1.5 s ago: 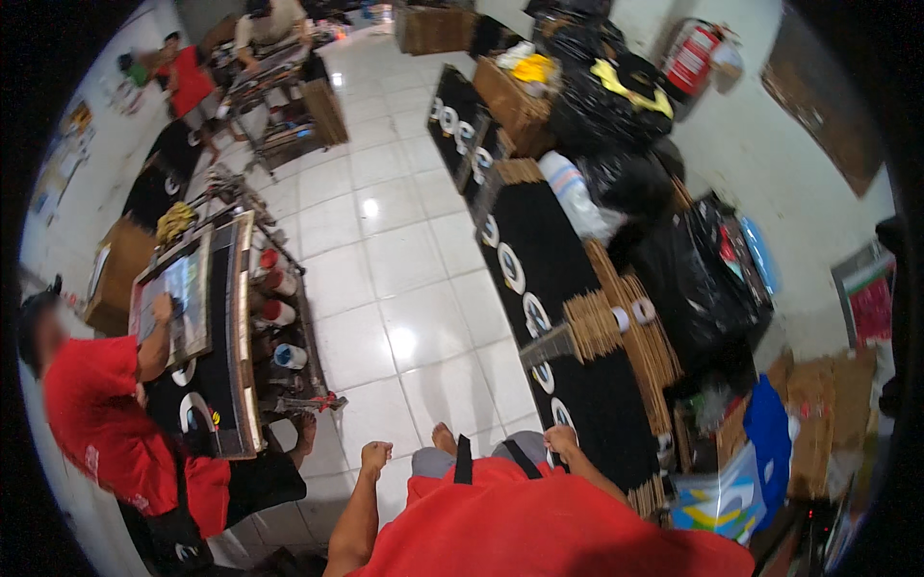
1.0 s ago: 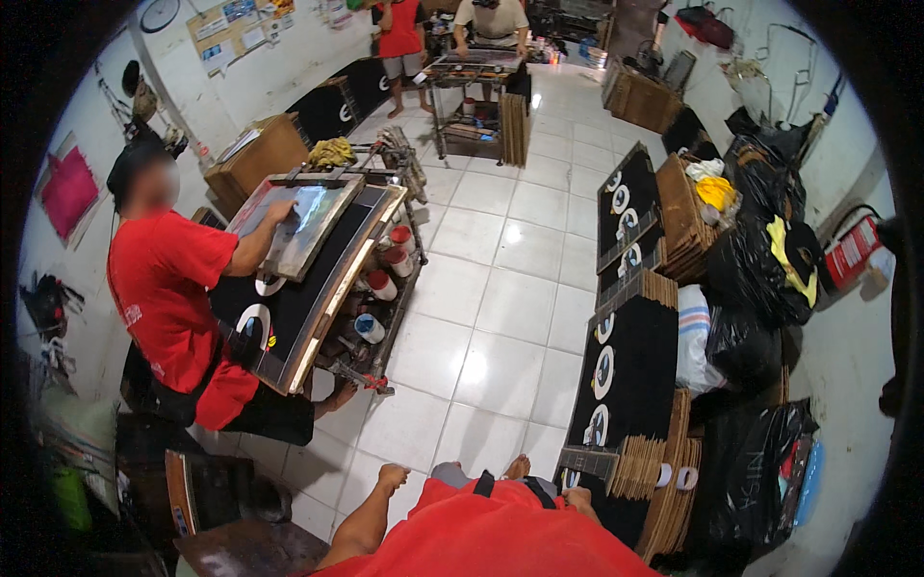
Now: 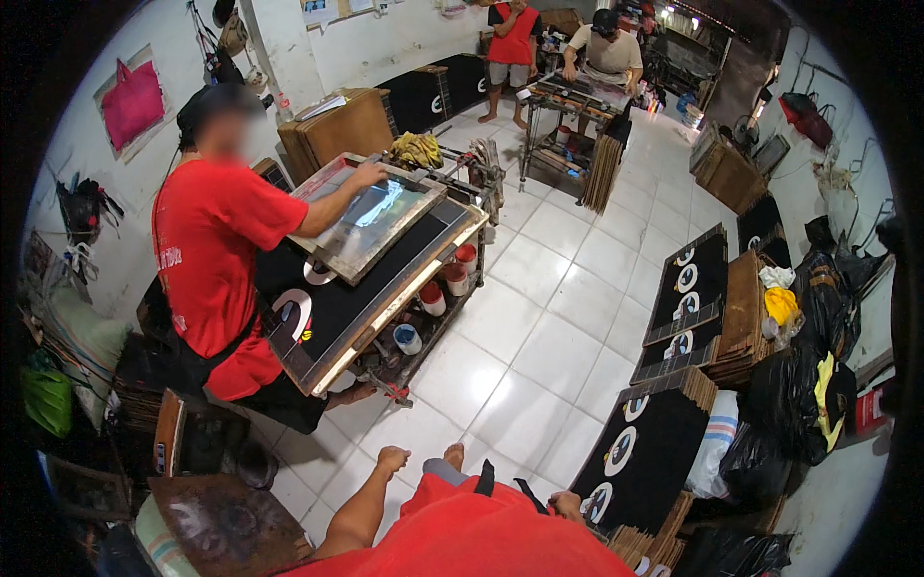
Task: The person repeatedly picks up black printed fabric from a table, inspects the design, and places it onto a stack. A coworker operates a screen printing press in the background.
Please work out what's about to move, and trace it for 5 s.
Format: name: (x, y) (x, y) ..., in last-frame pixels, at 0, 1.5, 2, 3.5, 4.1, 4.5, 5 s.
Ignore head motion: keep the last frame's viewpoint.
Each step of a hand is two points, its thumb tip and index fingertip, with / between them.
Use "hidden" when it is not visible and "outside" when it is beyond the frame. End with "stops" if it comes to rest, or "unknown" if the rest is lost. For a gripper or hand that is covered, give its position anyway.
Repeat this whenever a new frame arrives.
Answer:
board with black printed fabric: (361, 281) (360, 288) (446, 316) (505, 328) (560, 425) (590, 430) (608, 418)
left hand: (410, 453)/(407, 458) (309, 449)/(307, 452) (311, 321)/(302, 311) (537, 326)/(547, 296) (384, 428)/(381, 425) (408, 440)/(407, 441) (388, 455)/(385, 457)
right hand: (553, 496)/(549, 499) (434, 346)/(428, 334) (534, 455)/(533, 440) (542, 386)/(554, 379) (571, 453)/(582, 451) (601, 456)/(612, 456) (614, 441)/(621, 442)

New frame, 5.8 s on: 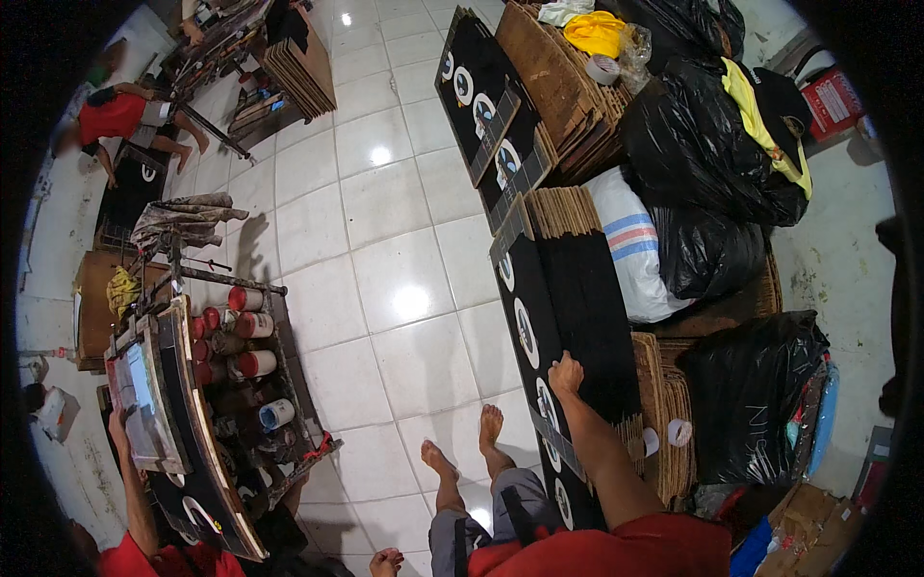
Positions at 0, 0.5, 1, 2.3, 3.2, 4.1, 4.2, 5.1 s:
board with black printed fabric: (530, 335) (553, 355) stops
board with black printed fabric: (179, 440) (179, 440) (179, 440) (179, 440) (179, 440) (179, 440) (179, 440) (195, 454)
left hand: (393, 551)/(393, 551) (390, 543)/(389, 544) (349, 520)/(350, 520) (399, 570)/(401, 571) (359, 544)/(361, 546) (368, 551)/(370, 553) (370, 551)/(372, 552) (282, 570)/(285, 569)
right hand: (557, 363)/(564, 358) (554, 372)/(573, 355) (539, 523)/(554, 508) (570, 492)/(575, 493) (533, 488)/(534, 485) (523, 481)/(522, 480) (523, 482)/(523, 483) (423, 499)/(426, 495)

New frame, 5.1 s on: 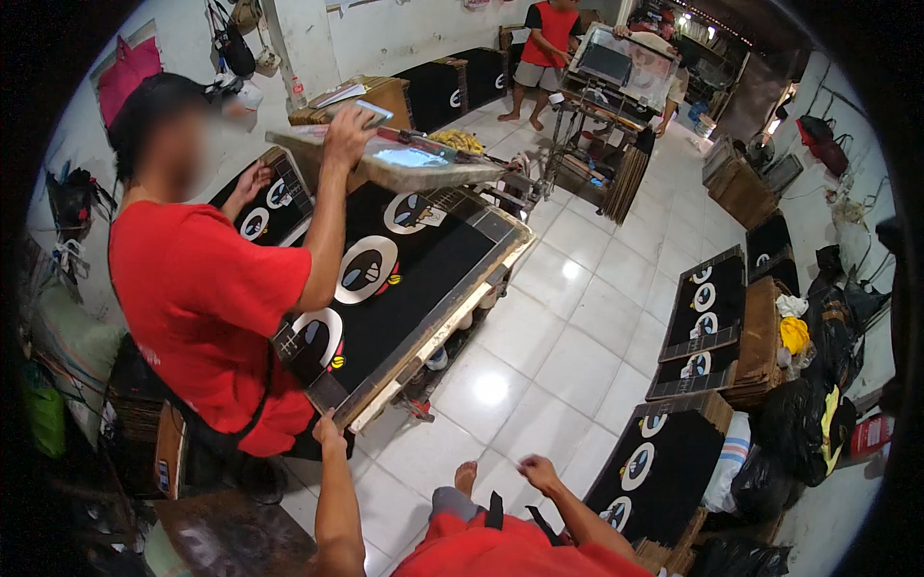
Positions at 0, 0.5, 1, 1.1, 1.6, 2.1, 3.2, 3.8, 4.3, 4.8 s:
board with black printed fabric: (383, 281) (377, 277) (506, 352) (536, 371) (613, 402) (590, 562) outside outside outside outside
left hand: (332, 410)/(330, 412) (328, 428)/(329, 423) (303, 366)/(284, 352) (330, 326)/(307, 303) (536, 151)/(515, 163) (670, 527)/(642, 498) (398, 563)/(395, 545) (374, 551)/(369, 537) (355, 549)/(348, 537) (362, 537)/(356, 527)
right hand: (521, 467)/(522, 468) (431, 326)/(427, 319) (557, 470)/(559, 445) (574, 501)/(581, 477) outside/(605, 548) outside outside outside stops

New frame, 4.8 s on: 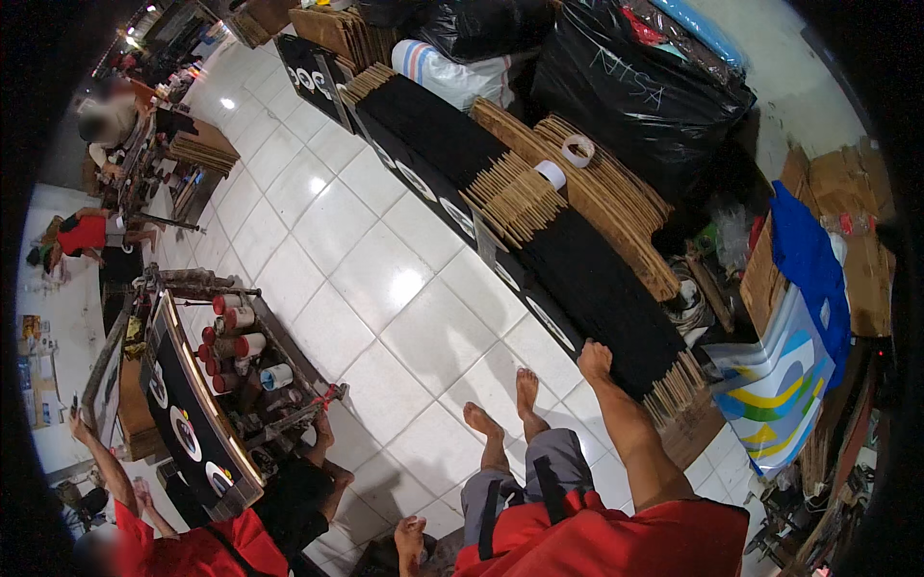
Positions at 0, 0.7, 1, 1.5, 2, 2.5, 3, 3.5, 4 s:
left hand: (420, 520)/(415, 520) (429, 513)/(426, 512) (427, 497)/(424, 498) (414, 485)/(415, 487) (389, 457)/(394, 460) (393, 446)/(400, 449) (405, 445)/(415, 450) (364, 445)/(371, 448) (378, 455)/(384, 457)
right hand: (588, 351)/(588, 350) (584, 345)/(590, 336) (563, 378)/(571, 367) (554, 383)/(561, 381) (534, 363)/(538, 362) (464, 247)/(463, 250) (484, 289)/(490, 290) (446, 257)/(446, 259) (471, 277)/(472, 283)

